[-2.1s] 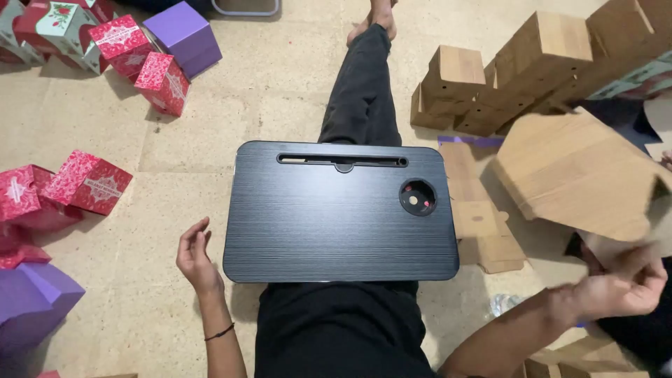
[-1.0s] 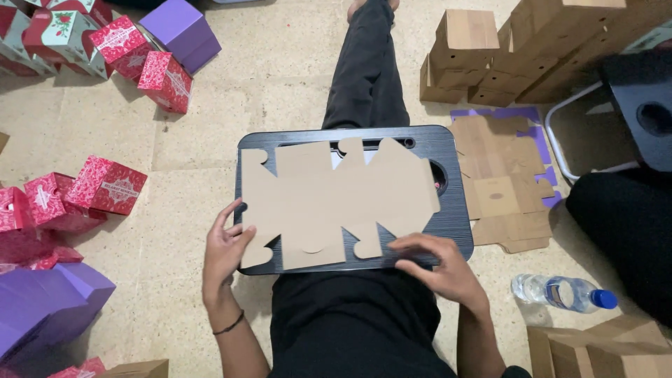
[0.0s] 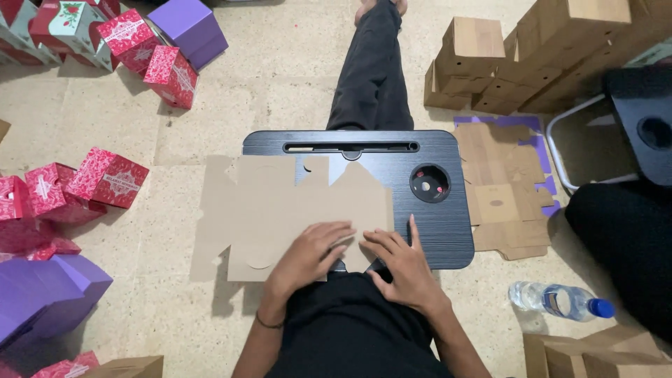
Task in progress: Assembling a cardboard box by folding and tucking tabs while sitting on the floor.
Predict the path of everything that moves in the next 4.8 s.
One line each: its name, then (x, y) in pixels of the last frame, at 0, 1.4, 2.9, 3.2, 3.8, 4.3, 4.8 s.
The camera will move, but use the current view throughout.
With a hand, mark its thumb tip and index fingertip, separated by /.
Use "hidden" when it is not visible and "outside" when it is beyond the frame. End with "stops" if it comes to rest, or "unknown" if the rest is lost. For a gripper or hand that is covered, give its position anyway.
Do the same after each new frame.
flat die-cut cardboard box blank: (294, 217) (296, 215) (301, 230) (292, 228) (287, 182) (300, 180) (286, 170)
black lap desk with cup holder: (354, 200) (354, 200) (338, 206) (334, 200) (339, 163) (348, 162) (343, 153)
left hand: (345, 249)/(356, 234) (348, 245)/(352, 233) (228, 215)/(227, 226) (208, 218)/(203, 233) (168, 146)/(166, 146) (200, 143)/(177, 146) (183, 144)/(152, 172)
right hand: (369, 271)/(360, 246) (368, 242)/(371, 244) (451, 204)/(450, 191) (466, 203)/(468, 191) (508, 146)/(506, 129) (494, 145)/(493, 137) (506, 150)/(513, 134)

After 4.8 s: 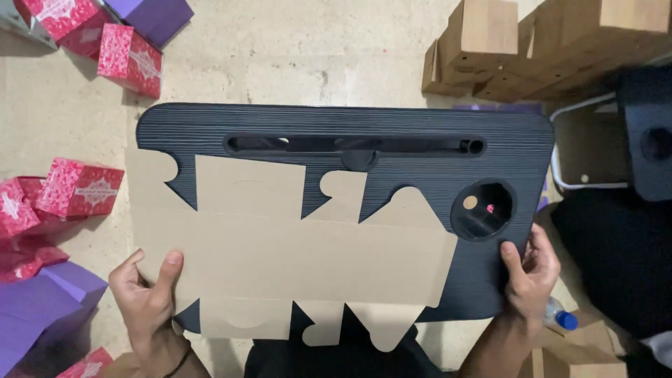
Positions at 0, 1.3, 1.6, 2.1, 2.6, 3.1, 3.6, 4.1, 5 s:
flat die-cut cardboard box blank: (286, 259) (301, 341) (296, 315) (291, 324) (296, 314) (292, 321) (302, 257) (310, 251) (321, 274)
black lap desk with cup holder: (341, 217) (335, 312) (328, 299) (317, 303) (320, 298) (319, 300) (338, 244) (345, 238) (348, 253)
left hand: (176, 251)/(148, 292) (217, 330)/(210, 332) (205, 313)/(200, 316) (207, 318)/(201, 325) (212, 315)/(204, 325) (213, 316)/(204, 327) (230, 251)/(221, 259) (246, 245)/(238, 254) (262, 266)/(255, 272)
right hand: (507, 242)/(515, 219) (464, 315)/(469, 292) (451, 309)/(455, 287) (434, 287)/(436, 274) (435, 282)/(436, 272) (437, 280)/(437, 270) (445, 239)/(450, 229) (439, 226)/(442, 219) (469, 245)/(462, 242)

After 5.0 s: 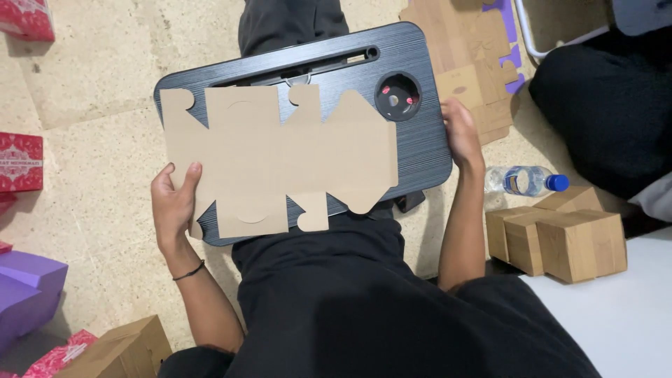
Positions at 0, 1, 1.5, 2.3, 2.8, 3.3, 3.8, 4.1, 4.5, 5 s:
flat die-cut cardboard box blank: (277, 161) (276, 151) (277, 153) (273, 155) (271, 156) (267, 153) (259, 154) (247, 161) stops
black lap desk with cup holder: (304, 133) (302, 127) (302, 127) (297, 131) (297, 133) (295, 131) (294, 132) (283, 140) (277, 139) (277, 139)
black smartphone: (411, 200) (411, 210) (441, 249) (441, 235) (441, 235) (433, 229) (429, 227) (436, 229) stops
left hand: (201, 158)/(197, 169) (191, 158)/(188, 172) (188, 159)/(187, 169) (184, 161)/(177, 179) (184, 162)/(179, 175) (174, 166)/(166, 169) (170, 172)/(161, 196) (152, 181)/(147, 181) (202, 180)/(192, 159) (310, 177)/(305, 170)
right hand: (443, 102)/(435, 102) (414, 220)/(417, 192) (435, 254)/(419, 229) (414, 223)/(418, 218) (431, 192)/(458, 190) (434, 207)/(489, 200) (421, 209)/(470, 192) (447, 171)/(480, 156) (357, 182)/(349, 154) (338, 166)/(341, 158)

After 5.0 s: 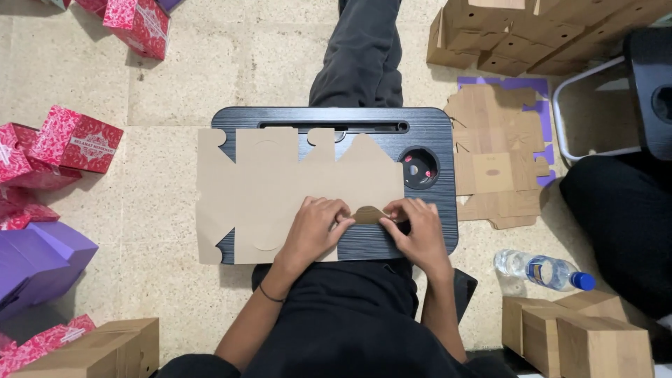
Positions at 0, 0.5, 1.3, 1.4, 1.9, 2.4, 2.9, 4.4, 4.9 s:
flat die-cut cardboard box blank: (299, 195) (299, 197) (295, 199) (295, 199) (295, 192) (294, 193) (303, 190) (321, 190) (314, 190)
left hand: (353, 224)/(350, 216) (353, 219)/(347, 204) (352, 221)/(346, 206) (351, 220)/(346, 205) (359, 208)/(350, 203) (351, 215)/(347, 209) (305, 241)/(325, 233) (334, 260)/(341, 230) (324, 252)/(332, 223)
right hand: (380, 220)/(385, 213) (364, 209)/(387, 208) (362, 209)/(385, 208) (362, 209)/(385, 208) (364, 212)/(389, 203) (385, 210)/(401, 204) (391, 212)/(398, 198) (352, 240)/(350, 225) (337, 263)/(338, 222)

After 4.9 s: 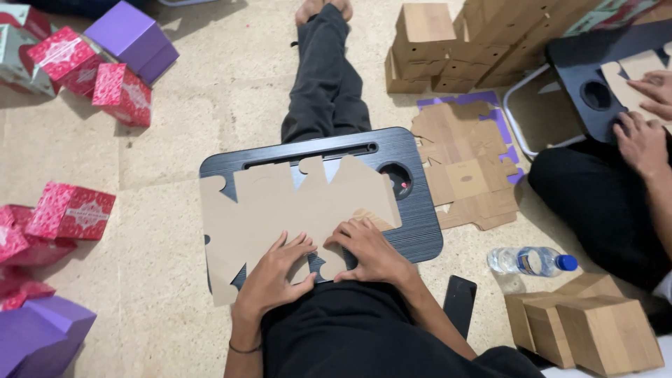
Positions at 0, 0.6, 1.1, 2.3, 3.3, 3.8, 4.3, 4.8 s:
flat die-cut cardboard box blank: (298, 218) (300, 209) (300, 209) (303, 208) (329, 206) (340, 207) (334, 205) (334, 203)
left hand: (316, 275)/(319, 246) (299, 246)/(300, 243) (311, 264)/(310, 259) (320, 232)/(312, 229) (322, 275)/(324, 242) (314, 261)/(323, 242) (305, 232)/(279, 207) (308, 231)/(289, 211)
right hand: (330, 284)/(326, 246) (327, 288)/(324, 241) (338, 245)/(333, 244) (331, 231)/(337, 223) (361, 217)/(370, 205) (370, 222)/(378, 212) (352, 223)/(352, 221) (325, 224)/(340, 216)

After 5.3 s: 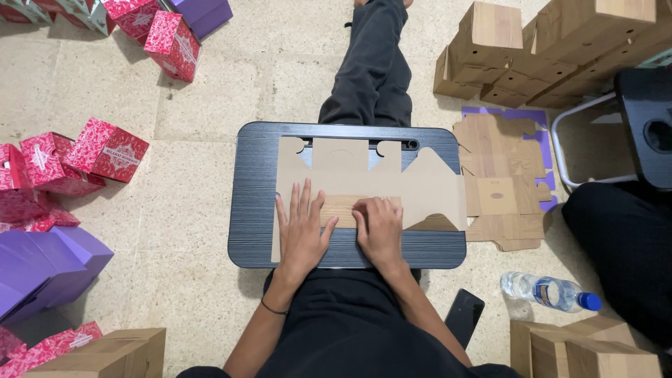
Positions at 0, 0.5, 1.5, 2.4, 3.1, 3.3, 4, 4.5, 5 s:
flat die-cut cardboard box blank: (370, 194) (370, 193) (398, 194) (413, 195) (412, 193) (407, 193) (402, 193) (403, 193) (392, 188)
left hand: (339, 217)/(324, 194) (333, 217)/(325, 194) (308, 269)/(328, 227) (340, 275)/(345, 224) (340, 231)/(340, 223) (333, 230)/(332, 218) (327, 225)/(295, 199) (315, 224)/(292, 195) (315, 225)/(288, 193)
right hand: (351, 210)/(355, 208) (337, 221)/(353, 209) (375, 225)/(364, 222) (377, 221)/(373, 220) (367, 232)/(362, 226) (345, 235)/(349, 230) (332, 227)/(341, 222) (340, 225)/(340, 219) (333, 230)/(333, 228)

